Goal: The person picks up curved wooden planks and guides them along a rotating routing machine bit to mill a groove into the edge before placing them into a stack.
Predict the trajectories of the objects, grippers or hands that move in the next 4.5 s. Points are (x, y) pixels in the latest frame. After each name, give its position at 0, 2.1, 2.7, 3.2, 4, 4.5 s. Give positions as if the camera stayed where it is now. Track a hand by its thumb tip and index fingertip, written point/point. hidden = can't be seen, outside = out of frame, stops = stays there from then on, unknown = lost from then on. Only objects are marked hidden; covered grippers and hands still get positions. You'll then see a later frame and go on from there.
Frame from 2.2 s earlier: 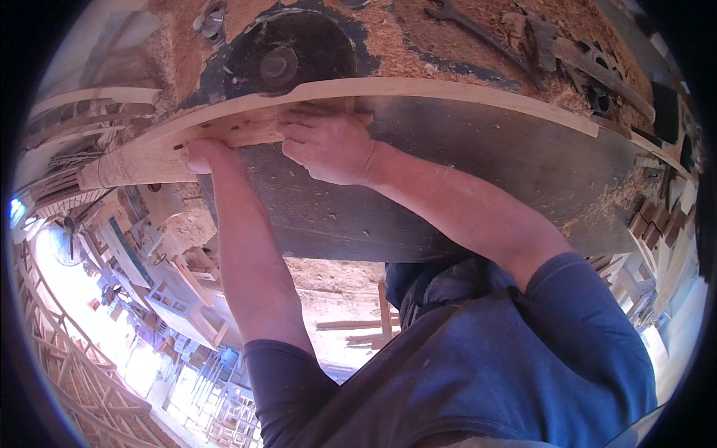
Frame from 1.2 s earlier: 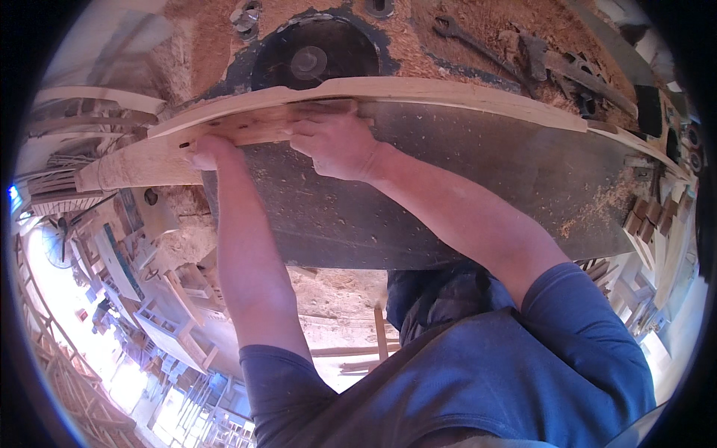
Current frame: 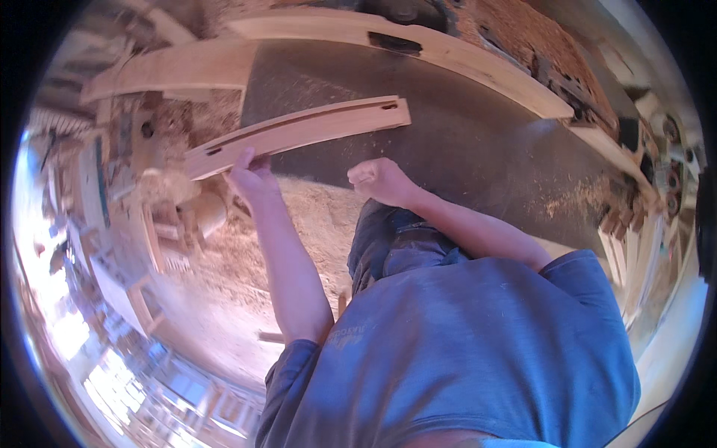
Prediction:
curved slotted wooden plank: (298, 132) (168, 252) (156, 243) (156, 243) (164, 249) (148, 243)
left hand: (248, 150)/(234, 147) (287, 315)/(296, 319) (222, 275)/(232, 280) (245, 267)/(259, 273) (236, 268)/(248, 272) (242, 264)/(254, 269)
right hand: (359, 189)/(350, 177) (173, 239)/(169, 239) (161, 230)/(151, 239) (159, 230)/(148, 236) (149, 234)/(159, 237) (147, 244)/(151, 239)

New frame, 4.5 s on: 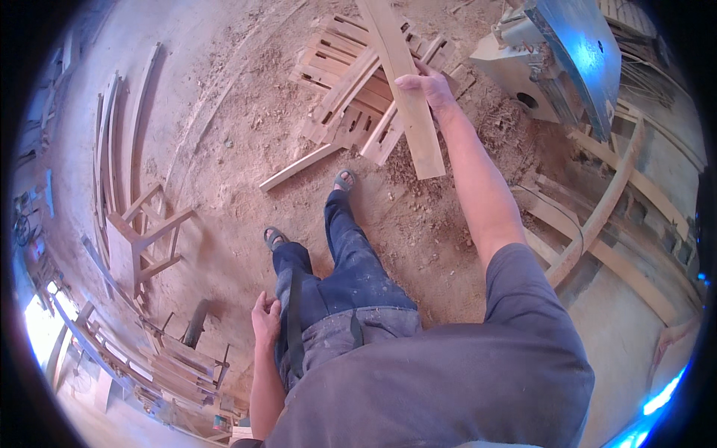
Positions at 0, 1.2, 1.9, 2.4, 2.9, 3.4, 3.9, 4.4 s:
curved slotted wooden plank: (404, 84) (390, 95) hidden hidden hidden hidden hidden hidden
curved slotted wooden plank: hidden hidden (259, 447) (259, 447) (259, 447) (259, 447) (261, 447) outside
left hand: (276, 303)/(264, 291) (238, 224)/(243, 199) (262, 280)/(266, 272) (248, 351)/(256, 346) (280, 391)/(289, 388) (282, 405)/(291, 400) (268, 425)/(276, 422) outside/(273, 446)
right hand: (403, 77)/(403, 63) (319, 339)/(326, 332) (212, 356)/(219, 352) (216, 366)/(225, 364) (237, 393)/(241, 392) (245, 434)/(246, 437) (247, 444)/outside (261, 445)/outside

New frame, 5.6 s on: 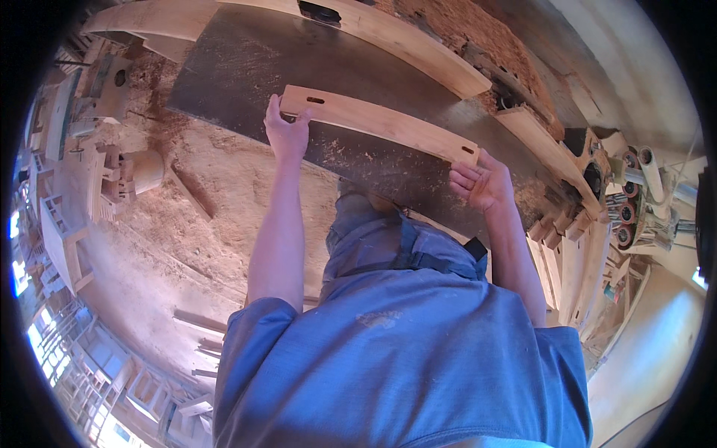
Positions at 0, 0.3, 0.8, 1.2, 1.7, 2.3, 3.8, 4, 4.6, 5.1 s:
curved slotted wooden plank: (381, 121) (379, 123) (385, 109) (386, 112) (363, 133) (359, 82) (356, 47) (354, 47) (361, 52) (364, 53)
left hand: (308, 111)/(276, 96) (308, 111)/(275, 102) (288, 100)/(272, 89) (273, 95)/(264, 93) (272, 95)/(261, 95) (275, 50)/(266, 51) (271, 29)/(263, 29) (271, 27)/(261, 27) (271, 24)/(252, 26) (309, 36)/(288, 40)
right hand: (475, 158)/(467, 157) (464, 165)/(474, 136) (466, 142)/(471, 116) (481, 138)/(488, 114) (452, 180)/(451, 152) (442, 138)/(432, 119) (435, 96)/(424, 94) (430, 93)/(422, 92) (423, 88)/(417, 85) (420, 92)/(415, 85)

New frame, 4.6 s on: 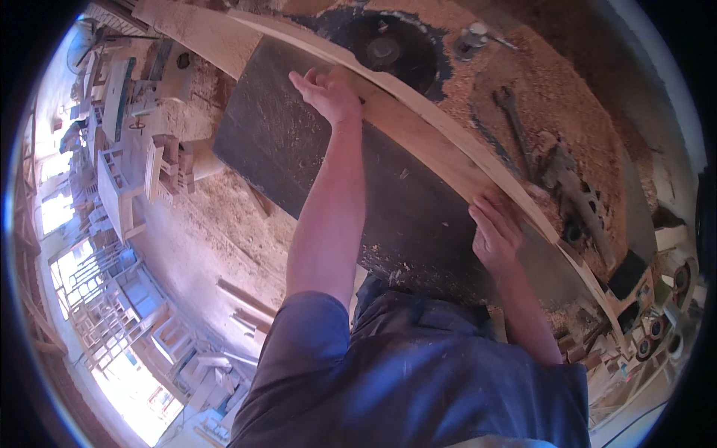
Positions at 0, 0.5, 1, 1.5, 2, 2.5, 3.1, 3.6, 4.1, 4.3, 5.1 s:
curved slotted wooden plank: (426, 143) (432, 142) (418, 141) (377, 126) (357, 100) (328, 85) (321, 75) (328, 69) (296, 90) (288, 108) (259, 216)
left hand: (321, 78)/(300, 73) (367, 104)/(343, 99) (340, 96)/(328, 84) (305, 81)/(294, 70) (295, 71)/(287, 65) (274, 69)/(266, 67) (271, 61)/(267, 61) (277, 54)/(270, 53) (285, 51)/(245, 51) (254, 76)/(228, 77) (207, 256)/(208, 242)
right hand: (484, 212)/(478, 210) (480, 213)/(475, 209) (460, 207)/(458, 200) (424, 181)/(426, 178) (392, 150)/(391, 147) (355, 128)/(356, 124) (340, 117)/(339, 111) (344, 109)/(337, 100) (298, 159)/(290, 147) (301, 212)/(290, 200) (280, 227)/(281, 217)

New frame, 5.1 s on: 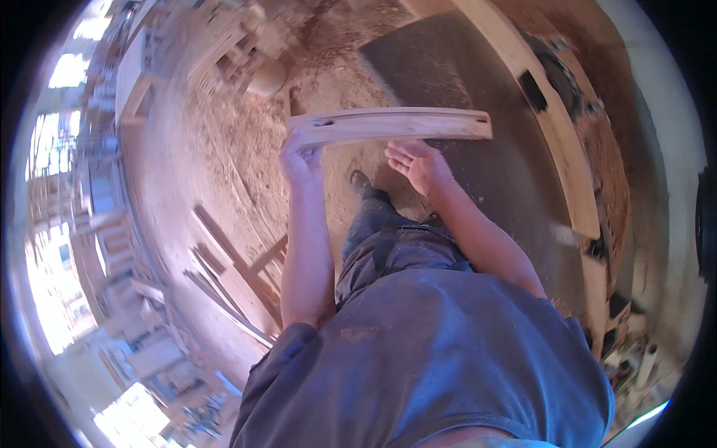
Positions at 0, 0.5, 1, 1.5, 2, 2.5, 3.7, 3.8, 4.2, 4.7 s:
curved slotted wooden plank: (390, 125) (320, 96) (252, 98) (225, 68) (225, 69) (229, 67) hidden hidden hidden hidden
left hand: (300, 131)/(302, 122) (297, 175)/(291, 153) (281, 150)/(276, 149) (252, 174)/(250, 185) (250, 153)/(250, 161) (240, 151)/(241, 161) (284, 160)/(286, 157) (303, 157)/(305, 152) (365, 179)/(368, 174) (413, 204)/(413, 198)
right hand: (411, 144)/(403, 140) (320, 99)/(327, 91) (248, 119)/(254, 107) (244, 65)/(236, 54) (239, 56)/(233, 56) (242, 57)/(232, 56) (379, 212)/(382, 204) (396, 231)/(400, 222) (492, 311)/(501, 307) (520, 376)/(526, 375)

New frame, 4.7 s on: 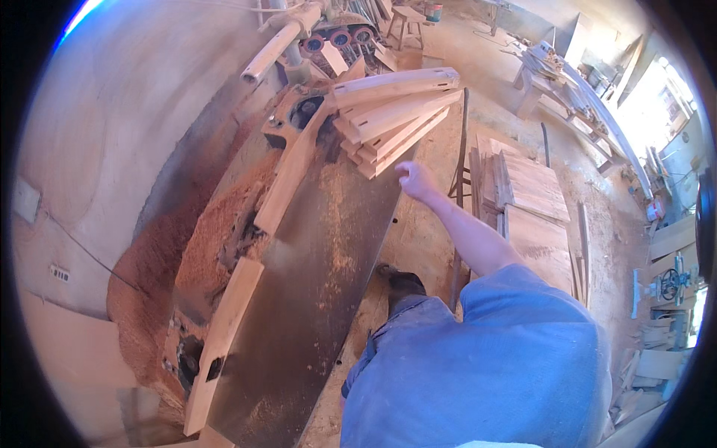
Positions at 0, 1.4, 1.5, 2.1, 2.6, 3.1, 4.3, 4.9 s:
curved slotted wooden plank: (395, 85) (311, 234) (306, 263) (291, 323) (287, 333) (286, 341) (279, 346) (272, 338)
left hand: (361, 375)/(358, 374) (302, 253)/(298, 246) (301, 287)/(297, 283) (294, 345)/(299, 338) (375, 393)/(374, 397) (316, 408)/(316, 419) (243, 403)/(246, 408) (232, 394)/(231, 400)
right hand: (404, 175)/(398, 167) (323, 212)/(306, 207) (322, 228)/(302, 224) (305, 260)/(291, 258) (300, 255)/(295, 258) (304, 278)/(282, 286) (284, 290)/(282, 297) (272, 288)/(273, 295)

